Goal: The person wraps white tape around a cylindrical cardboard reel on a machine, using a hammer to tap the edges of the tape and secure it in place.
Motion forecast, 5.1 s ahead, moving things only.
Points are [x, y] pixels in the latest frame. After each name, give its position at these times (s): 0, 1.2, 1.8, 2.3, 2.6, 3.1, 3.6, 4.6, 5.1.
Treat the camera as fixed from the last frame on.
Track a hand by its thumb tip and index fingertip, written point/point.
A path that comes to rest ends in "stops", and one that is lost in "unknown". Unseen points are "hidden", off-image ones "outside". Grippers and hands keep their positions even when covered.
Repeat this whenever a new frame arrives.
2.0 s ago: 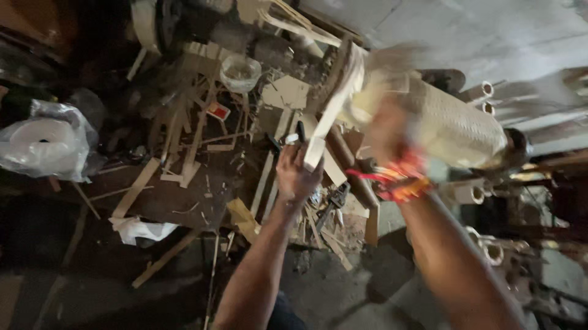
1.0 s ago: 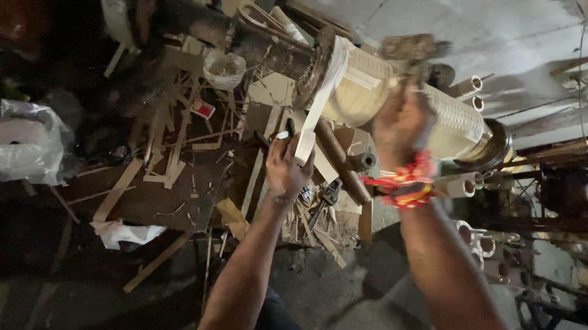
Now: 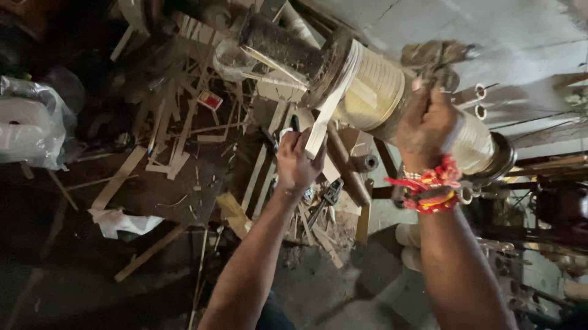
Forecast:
white tape roll: [315, 140] [312, 145] [319, 125] [307, 137] [313, 133] [322, 128] [323, 139] [322, 154] [319, 147]
metal hammer: [435, 59] [398, 67] [389, 72] [349, 72] [366, 68] [442, 50] [427, 58] outside [397, 9]
left hand: [321, 138]/[308, 124] [317, 143]/[306, 124] [324, 139]/[312, 120] [319, 135]/[306, 115] [327, 138]/[314, 116] [327, 139]/[313, 118] [332, 141]/[318, 124] [328, 160]/[316, 138] [326, 157]/[312, 139]
right hand: [415, 83]/[411, 89] [389, 95]/[386, 106] [396, 101]/[391, 97] [356, 91]/[357, 97] [368, 92]/[370, 93] [401, 90]/[404, 84] [413, 94]/[413, 92] [446, 9]/[444, 28] [406, 51]/[412, 56]

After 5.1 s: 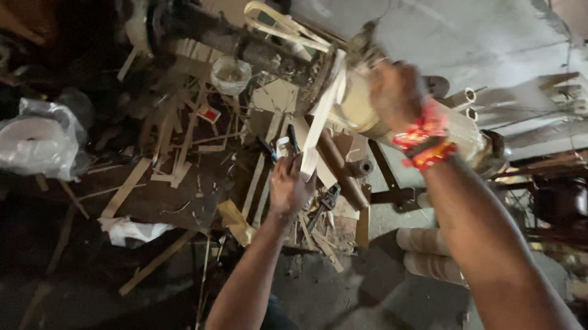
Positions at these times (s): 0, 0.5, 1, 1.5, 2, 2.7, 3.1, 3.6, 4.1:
white tape roll: [309, 162] [309, 154] [312, 169] [312, 164] [307, 164] [315, 163] [309, 154] [314, 159] [315, 149]
metal hammer: [366, 44] [364, 58] [397, 70] [365, 81] [353, 70] [398, 71] [380, 84] [373, 101] [358, 101]
left hand: [315, 171]/[302, 155] [313, 174]/[303, 156] [313, 165]/[301, 149] [315, 165]/[303, 152] [316, 168]/[303, 151] [312, 166]/[301, 153] [314, 168]/[305, 147] [318, 162]/[308, 147] [318, 159]/[309, 145]
right hand: [377, 77]/[383, 81] [369, 86]/[374, 96] [372, 98]/[373, 100] [359, 103]/[361, 113] [358, 99]/[364, 106] [381, 106]/[379, 108] [372, 109]/[370, 113] [362, 120]/[364, 113] [368, 130]/[373, 118]

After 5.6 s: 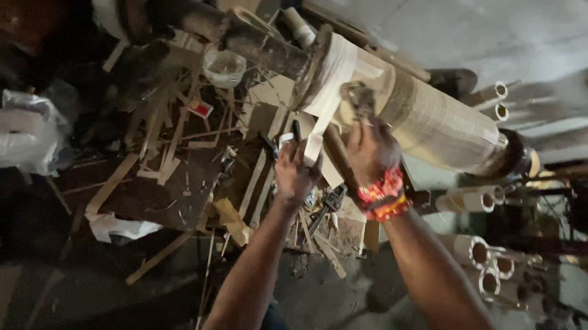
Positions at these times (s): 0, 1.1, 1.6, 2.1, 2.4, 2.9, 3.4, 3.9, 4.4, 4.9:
white tape roll: [312, 148] [319, 144] [311, 166] [315, 174] [311, 184] [305, 191] [310, 154] [292, 163] [311, 172] [298, 159]
metal hammer: [360, 99] [343, 193] hidden hidden hidden hidden hidden hidden [340, 30] outside
left hand: [324, 152]/[312, 136] [326, 150]/[313, 136] [317, 169]/[305, 160] [301, 149]/[288, 170] [331, 91]/[327, 59] [285, 121]/[267, 103] [270, 196]/[254, 184] [260, 190]/[250, 182] [281, 65]/[274, 36] outside
right hand: [355, 124]/[359, 120] [340, 206]/[344, 203] [306, 175]/[290, 169] [335, 161]/[321, 155] [329, 164]/[317, 164] [315, 178]/[297, 173] [316, 142]/[296, 139] [306, 156]/[289, 148] [319, 160]/[308, 151] [311, 152]/[293, 142]

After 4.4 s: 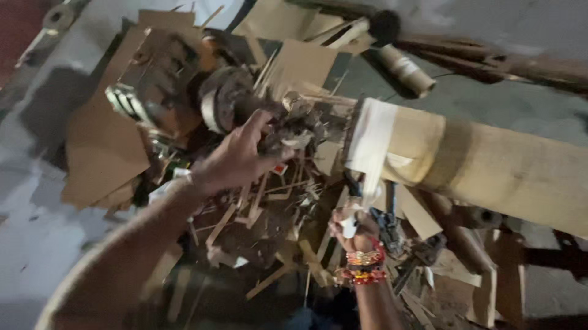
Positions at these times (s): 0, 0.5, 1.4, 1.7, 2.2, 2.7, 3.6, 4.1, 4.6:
white tape roll: [349, 224] [331, 214] [329, 214] [327, 213] [326, 216] [334, 221] [341, 240] [339, 230] [331, 240]
metal hammer: [287, 133] [314, 16] [346, 68] [335, 70] [328, 97] [280, 127] [219, 230] stops
left hand: [275, 152]/[271, 126] [306, 34]/[311, 57] [334, 65]/[322, 61] [326, 75]/[312, 81] [319, 96]/[316, 102] [264, 149]/[269, 164] [346, 172]/[354, 168] [363, 170]/[366, 175] [356, 171]/[355, 173]
right hand: [357, 210]/[343, 203] [342, 205]/[325, 198] [340, 201]/[325, 195] [337, 204]/[322, 198] [343, 207]/[329, 197] [351, 208]/[334, 208] [358, 224]/[340, 218] [347, 212]/[334, 209] [352, 219]/[326, 214]

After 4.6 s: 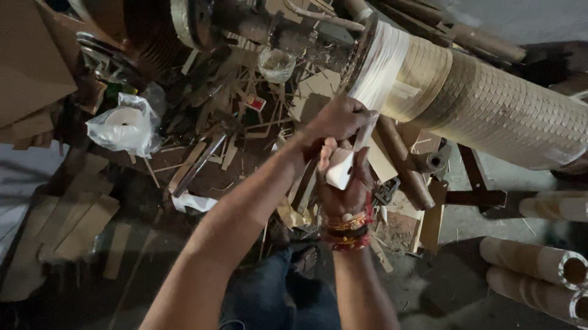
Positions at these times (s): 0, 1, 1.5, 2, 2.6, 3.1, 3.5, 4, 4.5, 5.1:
white tape roll: [339, 171] [292, 163] [307, 173] [316, 169] [328, 162] [337, 134] [344, 132] [352, 129] [356, 137] [352, 128]
metal hammer: [201, 159] [201, 159] [201, 159] [201, 159] [201, 159] [201, 159] [201, 159] [205, 172] [368, 113] [398, 72]
left hand: [372, 111]/[368, 115] [309, 164]/[294, 153] [299, 187]/[291, 164] [321, 181]/[303, 164] [329, 170]/[311, 155] [338, 150]/[325, 131] [355, 138]/[342, 119] [366, 136]/[345, 122] [358, 145]/[343, 125] [357, 140]/[341, 117]
right hand: [364, 153]/[340, 145] [322, 130]/[295, 117] [340, 109]/[339, 114] [342, 120]/[341, 119] [352, 102]/[348, 105] [348, 94]/[353, 119] [272, 110]/[275, 122] [219, 118]/[228, 127] [325, 140]/[323, 129] [394, 101]/[405, 105]

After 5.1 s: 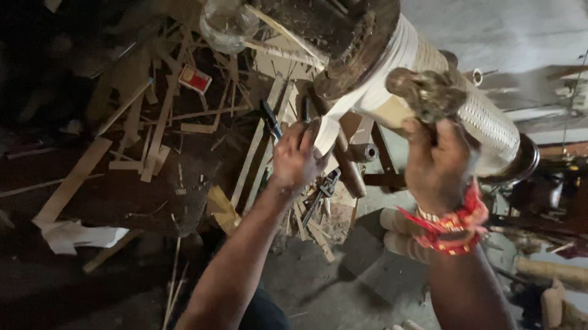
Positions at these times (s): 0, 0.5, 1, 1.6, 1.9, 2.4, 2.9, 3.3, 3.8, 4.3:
white tape roll: [325, 137] [333, 137] [332, 124] [354, 135] [354, 135] [347, 133] [347, 134] [342, 139] [351, 133] [333, 137]
metal hammer: [425, 93] [479, 91] [400, 74] [431, 101] [420, 106] [482, 97] [398, 86] [422, 95] [476, 96] [420, 71]
left hand: [328, 149]/[315, 122] [332, 149]/[320, 122] [343, 151]/[327, 118] [343, 159]/[332, 123] [346, 154]/[334, 119] [338, 149]/[334, 116] [340, 157]/[327, 122] stops
right hand: [421, 129]/[426, 133] [433, 111]/[438, 106] [396, 100]/[402, 93] [427, 132]/[437, 115] [411, 136]/[425, 124] [407, 106]/[411, 103] [410, 112]/[414, 104] [415, 115]/[422, 118] [424, 110]/[438, 107] [417, 94]/[430, 90]

